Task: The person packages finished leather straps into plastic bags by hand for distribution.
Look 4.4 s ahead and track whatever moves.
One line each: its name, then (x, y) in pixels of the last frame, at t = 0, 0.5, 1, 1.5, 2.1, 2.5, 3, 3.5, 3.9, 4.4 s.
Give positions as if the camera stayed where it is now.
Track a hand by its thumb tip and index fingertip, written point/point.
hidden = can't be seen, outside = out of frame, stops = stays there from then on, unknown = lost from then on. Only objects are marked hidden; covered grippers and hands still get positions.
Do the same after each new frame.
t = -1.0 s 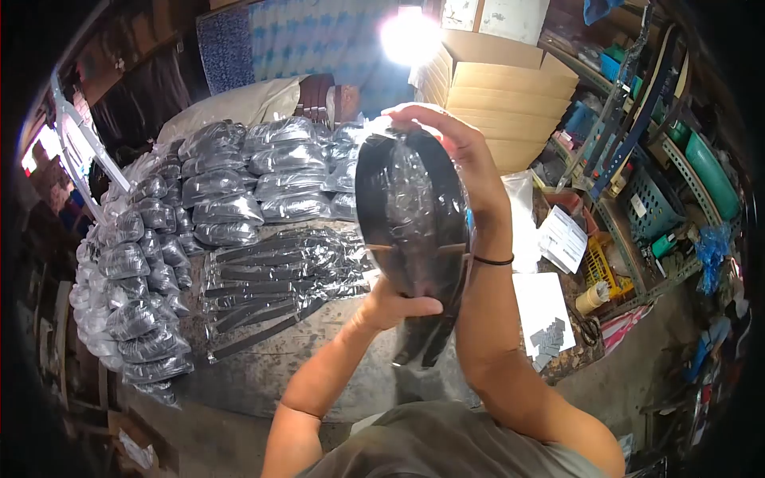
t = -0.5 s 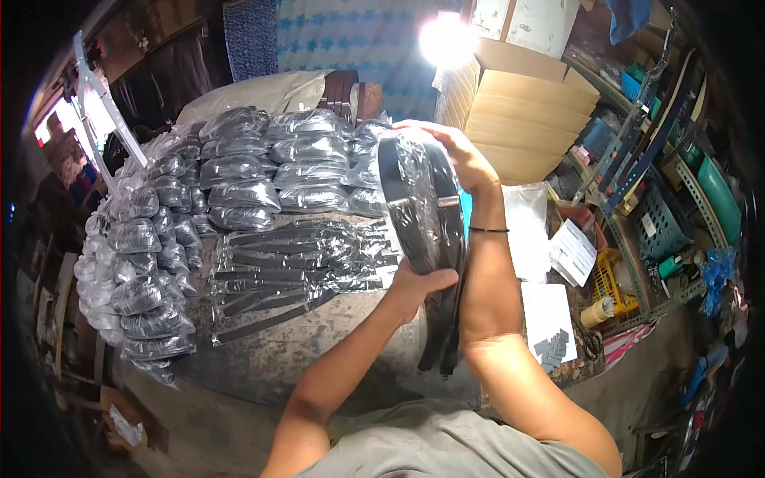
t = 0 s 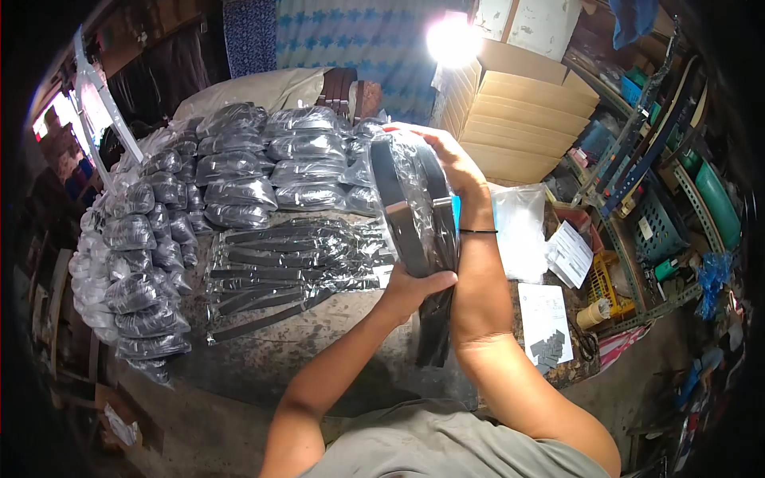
bundle of plastic-wrapped black leather straps: (420, 233) (420, 229) (428, 226) (447, 243) (465, 227) (441, 275) (480, 294) (488, 312) (492, 318) (426, 330)
left hand: (451, 274)/(447, 255) (458, 272)/(452, 252) (458, 263)/(454, 244) (467, 284)/(467, 261) (488, 272)/(484, 254) (475, 327)/(482, 306) (477, 362)/(485, 330) (492, 346)/(474, 326) (517, 333)/(490, 295) (392, 335)/(428, 302)
right hand: (425, 135)/(394, 128) (419, 146)/(398, 130) (423, 151)/(407, 131) (509, 235)/(500, 194) (516, 318)/(486, 324) (528, 326)/(492, 305) (536, 320)/(501, 287) (518, 328)/(487, 305) (514, 333)/(482, 306) (440, 326)/(444, 289)

